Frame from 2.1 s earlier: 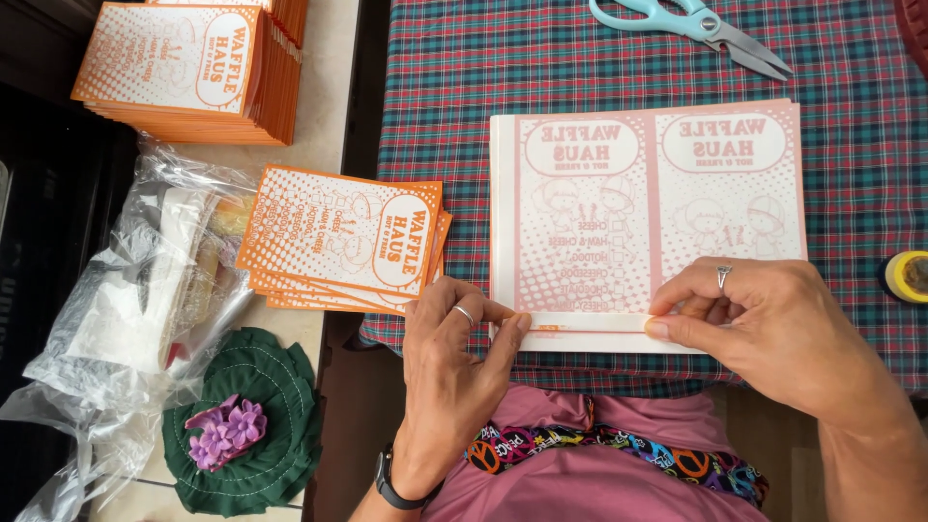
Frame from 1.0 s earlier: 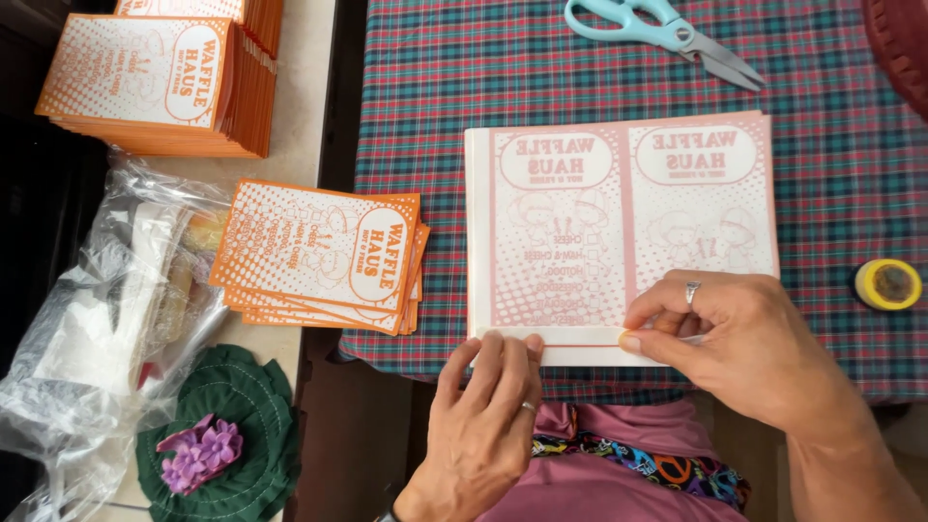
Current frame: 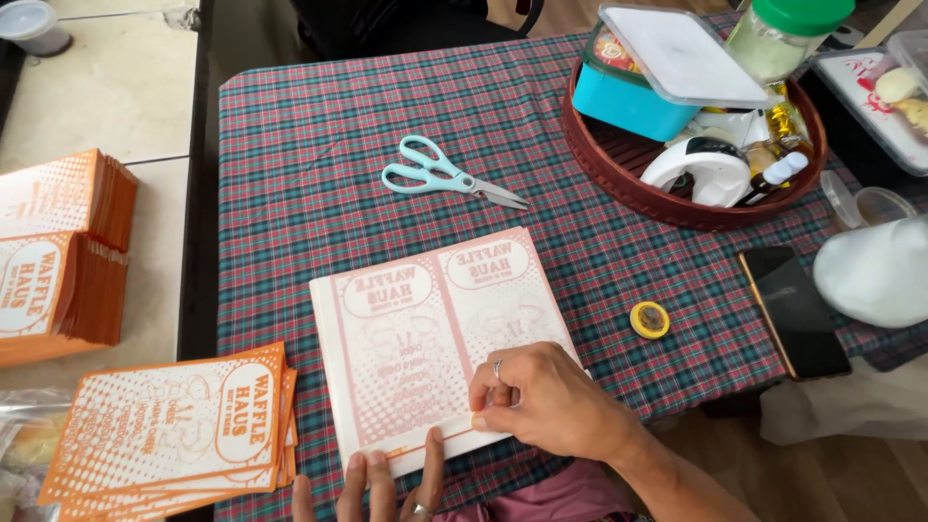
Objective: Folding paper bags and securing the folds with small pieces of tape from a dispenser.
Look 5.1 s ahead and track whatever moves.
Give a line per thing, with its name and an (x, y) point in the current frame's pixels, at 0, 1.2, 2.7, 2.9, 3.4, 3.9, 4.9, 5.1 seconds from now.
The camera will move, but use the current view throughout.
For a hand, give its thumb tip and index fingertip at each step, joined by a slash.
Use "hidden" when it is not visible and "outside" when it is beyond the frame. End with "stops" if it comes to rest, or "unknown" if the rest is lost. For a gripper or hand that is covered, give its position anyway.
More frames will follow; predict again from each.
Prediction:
small round yellow cap: (650, 320) (650, 320) (650, 320) (650, 320) (650, 320) (650, 320) (502, 415) (567, 382)
left hand: (425, 457)/(435, 434) (403, 483)/(451, 427) (386, 467)/(478, 410) (392, 468)/(477, 409) (392, 464)/(478, 409) (389, 467)/(475, 409) (413, 463)/(469, 403) (407, 459)/(469, 408)
right hand: (475, 421)/(477, 410) (504, 406)/(506, 396) (516, 395)/(526, 386) (531, 394)/(539, 384) (546, 386)/(556, 367) (610, 331)/(621, 310) (491, 428)/(490, 405) (541, 397)/(547, 380)

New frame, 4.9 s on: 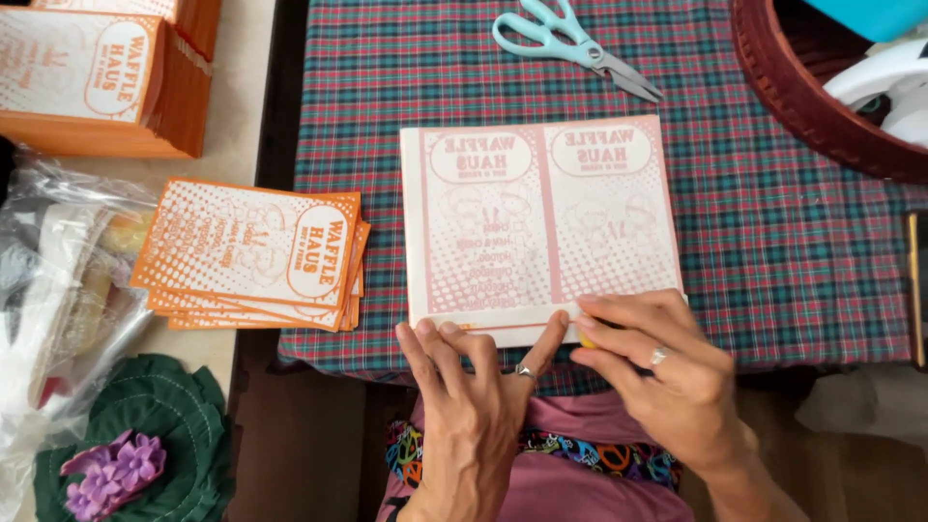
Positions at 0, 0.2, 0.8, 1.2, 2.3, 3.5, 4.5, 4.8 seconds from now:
small round yellow cap: (594, 338) (677, 322) (765, 310) (607, 333) (501, 343) (504, 330) (448, 324) (376, 286)
left hand: (489, 361)/(569, 316) (482, 355)/(569, 322) (482, 360)/(572, 323) (506, 374)/(536, 330) (509, 376)/(474, 326) (513, 352)/(499, 327) (448, 352)/(443, 329) (379, 300)/(375, 276)
right hand: (580, 348)/(590, 325) (644, 331)/(661, 314) (734, 313)/(760, 296) (580, 357)/(586, 319) (479, 371)/(479, 322) (550, 348)/(547, 330) (545, 351)/(549, 332) (540, 349)/(546, 326)

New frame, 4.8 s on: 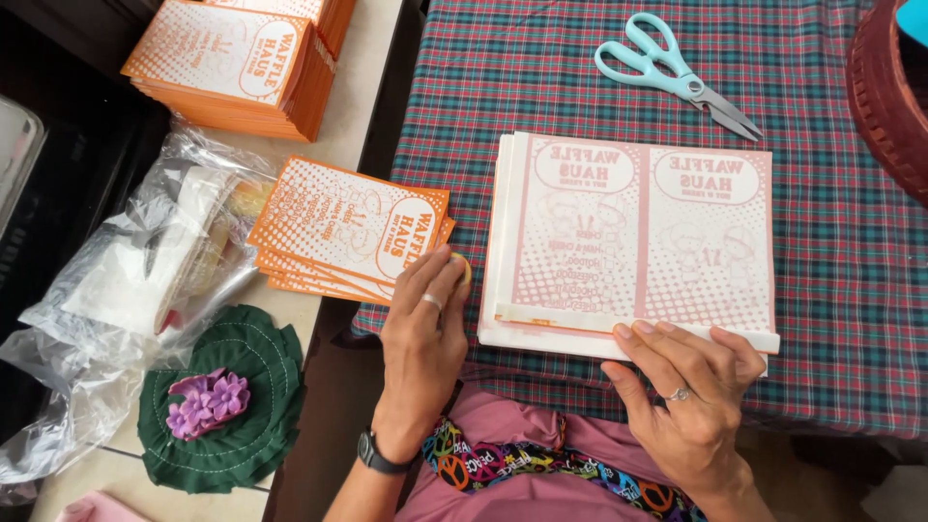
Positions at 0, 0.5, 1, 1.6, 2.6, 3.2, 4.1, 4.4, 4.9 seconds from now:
printed Waffle Haus paper sheet: (641, 239) (644, 235) (649, 239) (666, 256) (632, 224) (632, 222) (625, 217) stops
left hand: (460, 283)/(462, 259) (503, 316)/(510, 301) (513, 315)/(506, 336) (561, 357)/(581, 323) (674, 356)/(645, 390) (678, 334)/(683, 341) (691, 323)/(670, 321) (691, 325)/(669, 322) (690, 326)/(676, 311)
right hand: (608, 355)/(618, 333) (595, 363)/(618, 328) (599, 366)/(621, 329) (625, 342)/(606, 340) (730, 354)/(741, 346) (714, 344)/(728, 349) (726, 336)/(736, 335) (723, 337)/(734, 332) (744, 334)/(766, 331)

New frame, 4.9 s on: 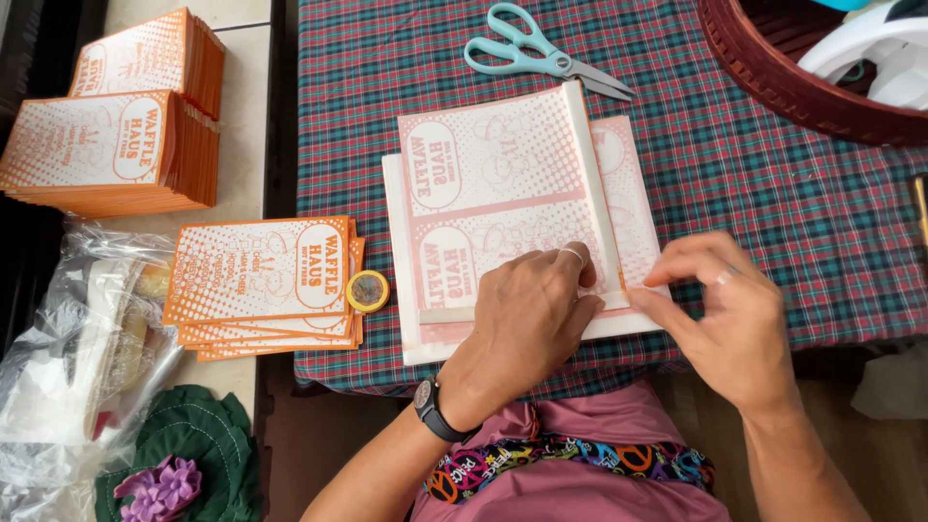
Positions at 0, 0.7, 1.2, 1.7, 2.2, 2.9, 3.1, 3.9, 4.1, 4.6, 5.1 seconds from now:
small round yellow cap: (367, 291) (367, 291) (367, 291) (367, 291) (367, 291) (367, 291) (367, 291) (449, 318) (479, 316) (480, 315) (527, 312)
left hand: (593, 297)/(578, 286) (534, 323)/(510, 303) (439, 323)/(422, 336) (438, 321)/(422, 339) (430, 324)/(409, 331) (463, 383)/(482, 328) (464, 381)/(480, 328) (462, 344)/(460, 316) (483, 351)/(483, 316) (474, 349)/(480, 317) (526, 345)/(528, 309)
right hand: (638, 293)/(654, 285) (609, 352)/(600, 323) (565, 363)/(562, 322) (562, 351)/(558, 321) (572, 340)/(558, 321) (575, 343)/(545, 327) (571, 340)/(547, 328) (569, 344)/(545, 324) (576, 342)/(548, 326) (587, 345)/(549, 328) (648, 341)/(613, 308)

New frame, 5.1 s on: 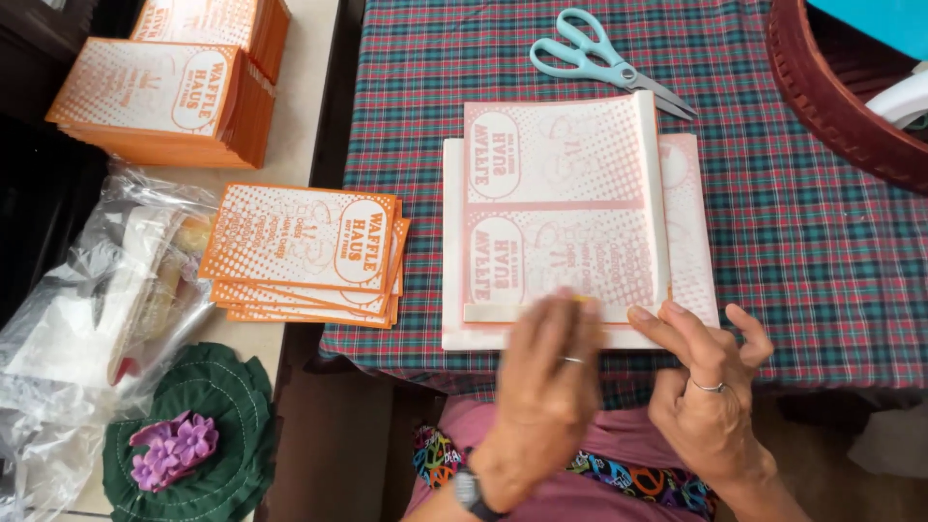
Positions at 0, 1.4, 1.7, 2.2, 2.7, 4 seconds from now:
printed Waffle Haus paper sheet: (564, 206) (563, 196) (559, 200) (561, 206) (561, 208) (561, 397)
small round yellow cap: (579, 304) (387, 291) (610, 309) (641, 325) (661, 325) (813, 305)
left hand: (575, 337)/(584, 301) (420, 298)/(406, 276) (615, 359)/(623, 312) (586, 356)/(558, 318) (588, 353)/(561, 318) (679, 504)/(678, 500)
right hand: (691, 350)/(667, 311) (674, 343)/(659, 301) (635, 356)/(628, 316) (631, 334)/(645, 323) (650, 333)/(654, 317) (672, 368)/(678, 336)

